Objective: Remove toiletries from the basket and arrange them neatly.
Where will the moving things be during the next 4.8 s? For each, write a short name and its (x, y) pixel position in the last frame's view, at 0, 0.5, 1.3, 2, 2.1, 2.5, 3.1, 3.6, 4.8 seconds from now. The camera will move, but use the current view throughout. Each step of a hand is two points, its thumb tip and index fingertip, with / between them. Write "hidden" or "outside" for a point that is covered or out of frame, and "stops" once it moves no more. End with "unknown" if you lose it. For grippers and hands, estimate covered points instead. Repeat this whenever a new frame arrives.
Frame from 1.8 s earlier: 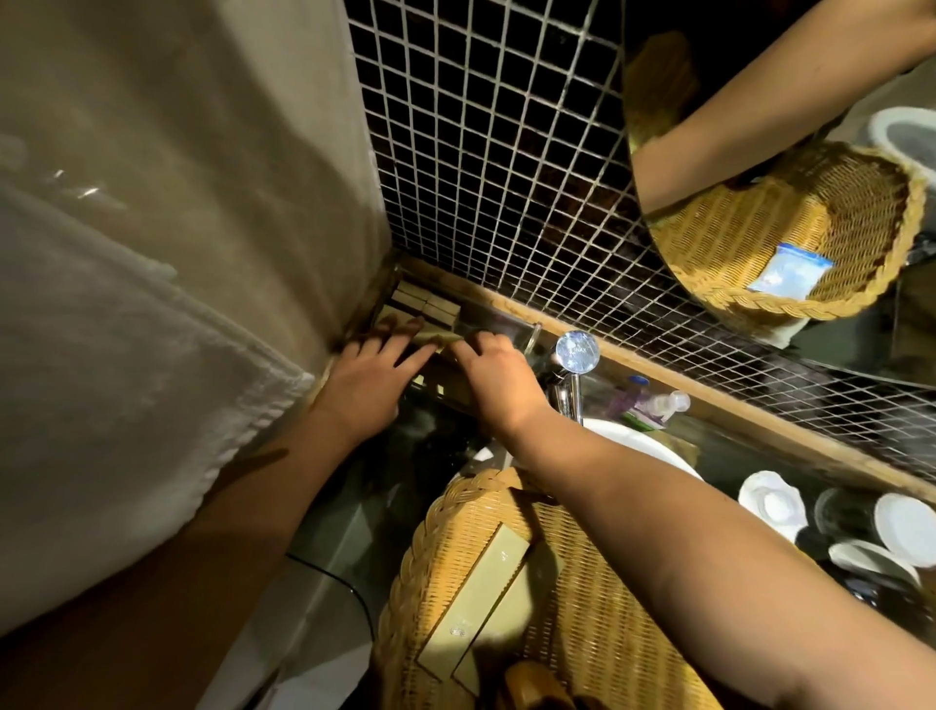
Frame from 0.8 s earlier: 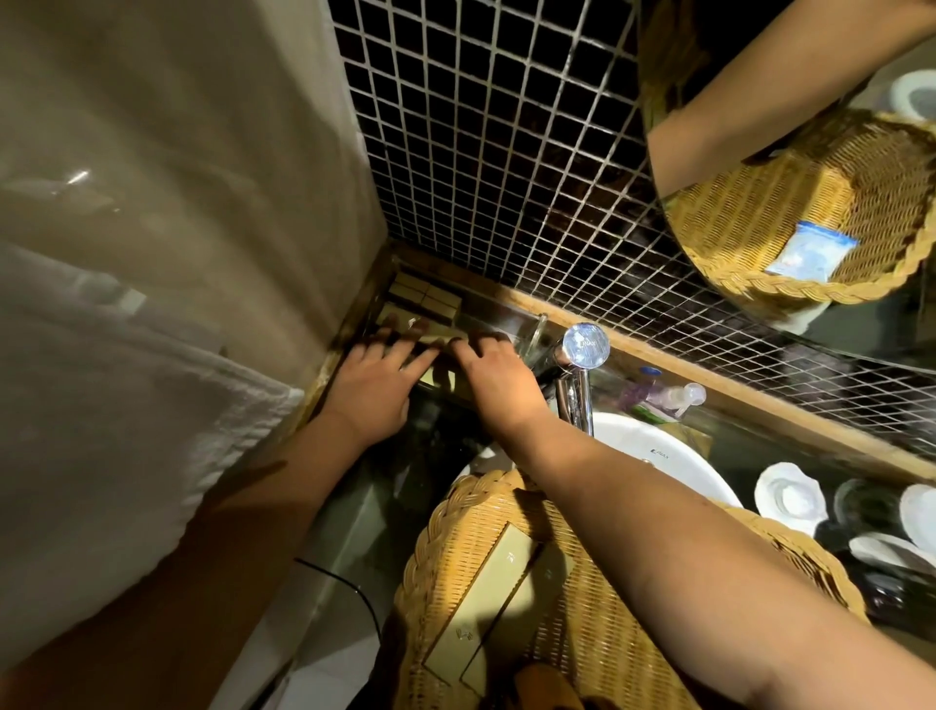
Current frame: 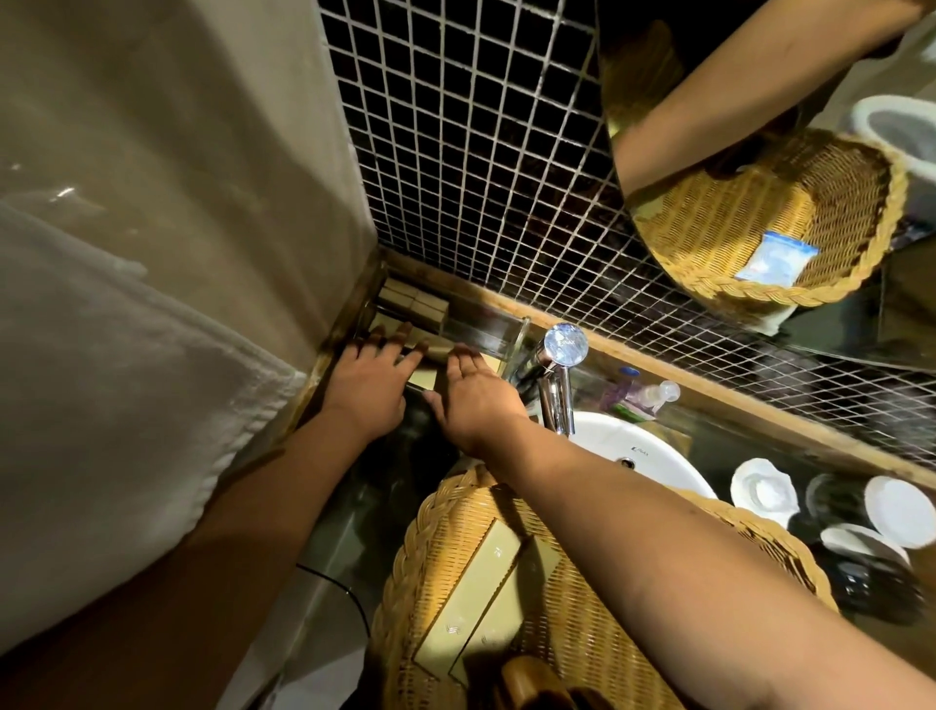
small blue and white packet: hidden hidden hidden outside outside outside (767, 650) (744, 673) (514, 399)
left hand: (399, 398)/(416, 342) (406, 400)/(416, 347) (463, 394)/(479, 331) (638, 477)/(654, 415) (679, 505)/(692, 449) (757, 607)/(764, 564) (682, 606)/(710, 567) (694, 610)/(704, 579) (485, 361)/(505, 334)
right hand: (429, 385)/(455, 347) (423, 397)/(452, 355) (510, 406)/(514, 338) (688, 493)/(700, 429) (726, 525)/(743, 462) (756, 608)/(791, 560) (690, 616)/(722, 584) (666, 636)/(726, 603) (529, 367)/(520, 344)

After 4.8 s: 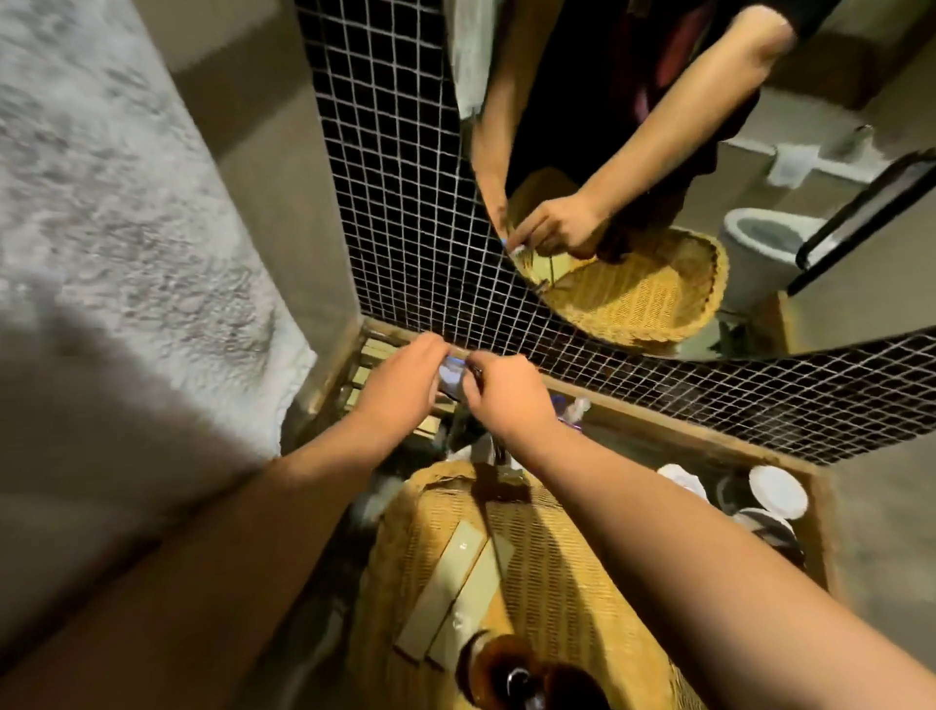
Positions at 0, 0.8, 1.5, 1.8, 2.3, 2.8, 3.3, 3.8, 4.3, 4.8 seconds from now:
small blue and white packet: (452, 376) (452, 349) (434, 361) (424, 368) (431, 364) stops
left hand: (438, 372)/(451, 354) (422, 361)/(436, 338) (415, 369)/(436, 344) (407, 369)/(423, 350) (410, 372)/(423, 358) (424, 384)/(433, 372) (408, 419)/(415, 385) (412, 403)/(418, 370) (429, 388)/(424, 352) (457, 487)/(456, 445)
right hand: (466, 369)/(460, 358) (436, 410)/(452, 340) (439, 405)/(449, 350) (434, 412)/(445, 351) (442, 392)/(446, 353) (436, 408)/(444, 368) (428, 397)/(443, 361) (429, 399)/(442, 359) (428, 432)/(437, 367) (490, 506)/(470, 447)

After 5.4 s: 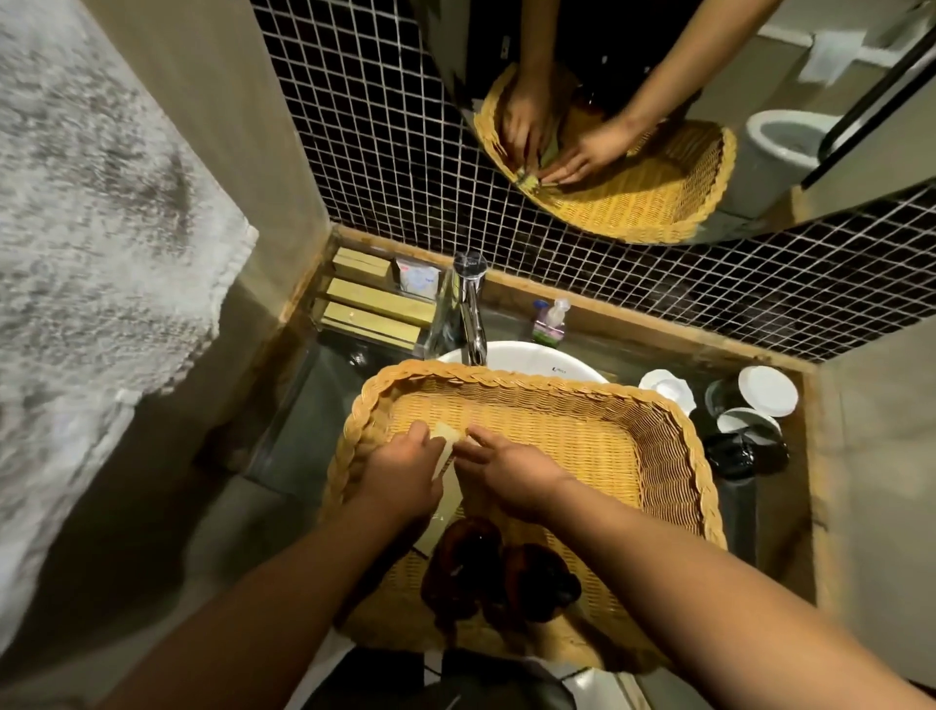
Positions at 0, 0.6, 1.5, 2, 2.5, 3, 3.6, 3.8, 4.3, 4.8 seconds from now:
long pale yellow box: (440, 447) (474, 438) (488, 337) (362, 303) (356, 302) (366, 303) (365, 314) (367, 314) (376, 316) (350, 312)
long pale yellow box: (443, 512) (508, 480) (548, 394) (525, 319) (466, 301) (447, 273) (442, 255) (441, 256) (443, 261) (358, 245)
left hand: (440, 476)/(439, 450) (469, 459)/(490, 425) (481, 377)/(533, 322) (374, 330)/(436, 304) (374, 342)/(418, 310) (382, 334)/(399, 317) (380, 339)/(409, 315) (376, 339)/(410, 316) (374, 363)/(395, 325) (347, 374)/(355, 330)
right hand: (487, 480)/(448, 449) (566, 487)/(555, 461) (602, 444)/(546, 377) (573, 366)/(521, 301) (525, 335)/(467, 282) (512, 308)/(453, 261) (497, 292)/(453, 244) (502, 293)/(452, 246) (512, 307)/(453, 252) (418, 295)/(381, 246)

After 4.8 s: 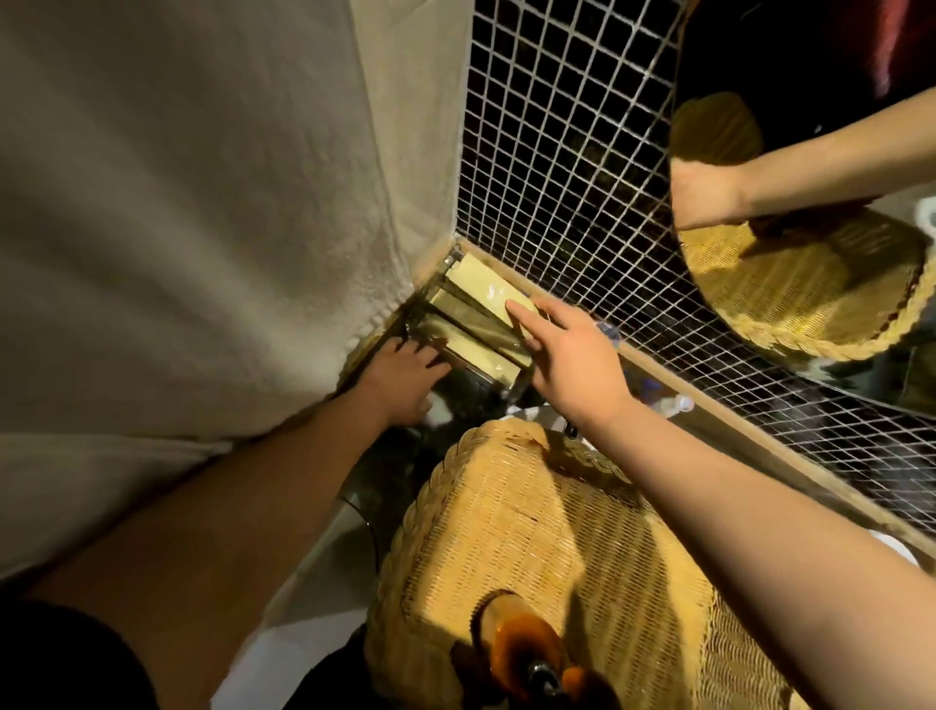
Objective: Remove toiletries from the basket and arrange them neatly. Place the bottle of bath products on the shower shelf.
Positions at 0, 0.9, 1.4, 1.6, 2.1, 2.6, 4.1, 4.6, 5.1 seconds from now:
long pale yellow box: (497, 296) (458, 331) (463, 341) (463, 341) (463, 341) (463, 341) hidden hidden hidden
left hand: (431, 403)/(450, 357) (410, 424)/(428, 372) (415, 430)/(432, 377) (418, 423)/(432, 372) (478, 387)/(477, 333) (612, 462)/(603, 382) outside unknown
right hand: (539, 359)/(517, 298) (491, 363)/(474, 339) (457, 395)/(469, 344) (456, 385)/(472, 345) (511, 396)/(544, 320) (631, 509)/(679, 409) outside unknown

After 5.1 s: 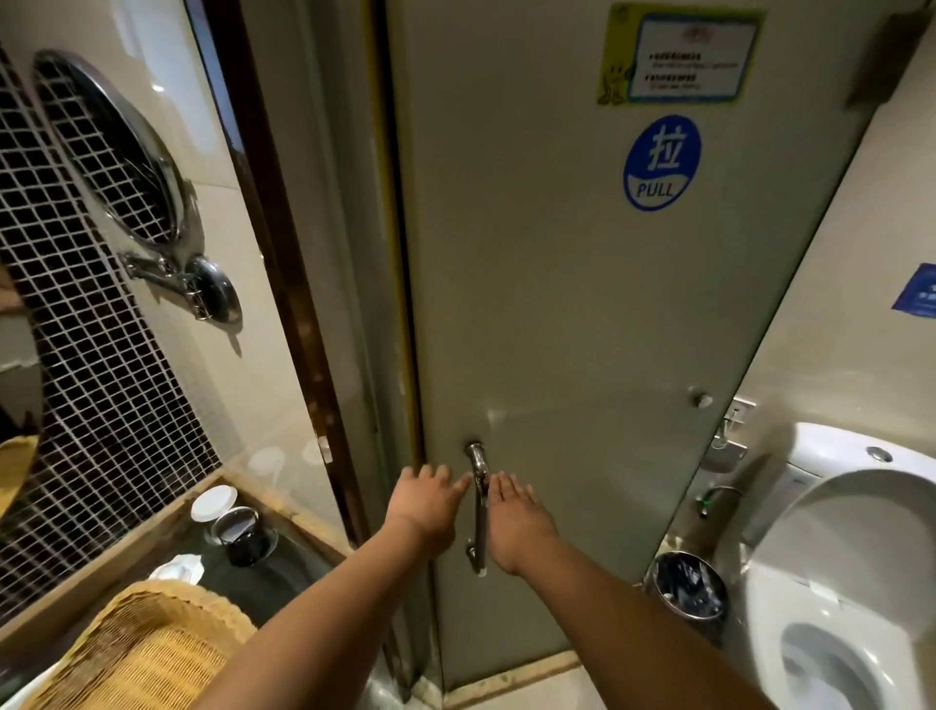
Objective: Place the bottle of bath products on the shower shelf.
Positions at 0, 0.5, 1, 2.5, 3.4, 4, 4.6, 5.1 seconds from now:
frosted glass shower door: (585, 322) (579, 319) (570, 329) (783, 410) outside outside outside outside
left hand: (445, 521)/(466, 465) (476, 510)/(478, 452) (468, 514)/(494, 463) outside outside outside outside outside
right hand: (488, 524)/(496, 468) (488, 501)/(484, 486) (489, 511)/(488, 507) outside/(753, 697) outside outside outside outside

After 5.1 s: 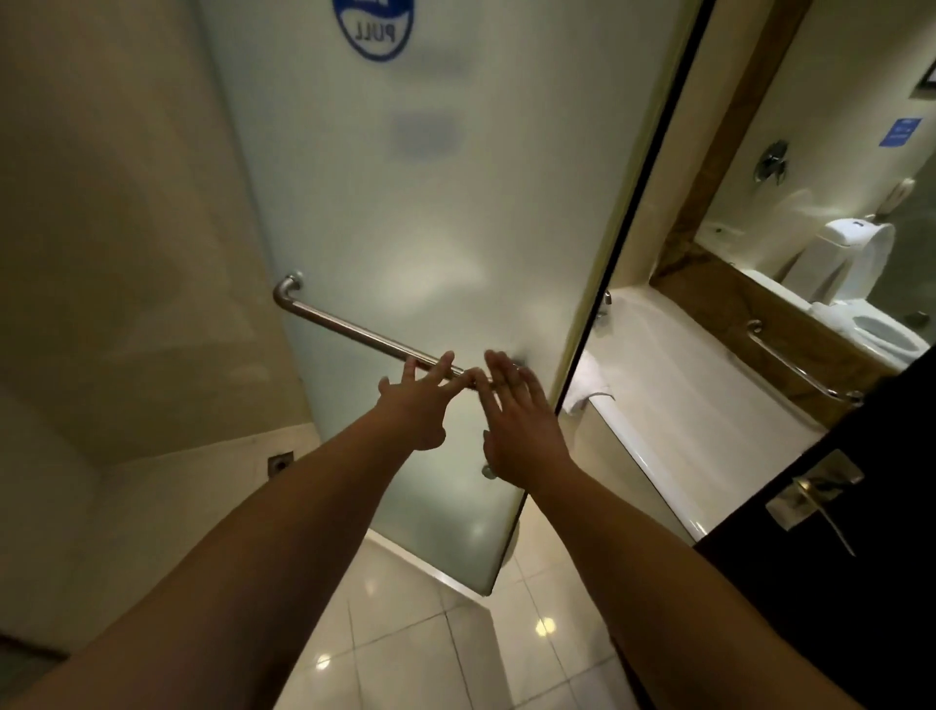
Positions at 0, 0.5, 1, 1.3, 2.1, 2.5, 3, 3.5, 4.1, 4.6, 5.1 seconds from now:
amber pump bottle: hidden outside outside outside outside hidden outside outside (47, 409) outside outside
amber pump bottle: hidden outside outside outside outside outside outside outside (120, 362) (32, 311) outside
frosted glass shower door: (439, 249) (402, 264) stops
left hand: (434, 435)/(469, 369) outside outside unknown
right hand: (491, 435)/(489, 370) (105, 530)/(73, 463) outside outside outside outside outside outside (142, 400)/(114, 366) (42, 340)/(37, 320) (2, 304)/outside

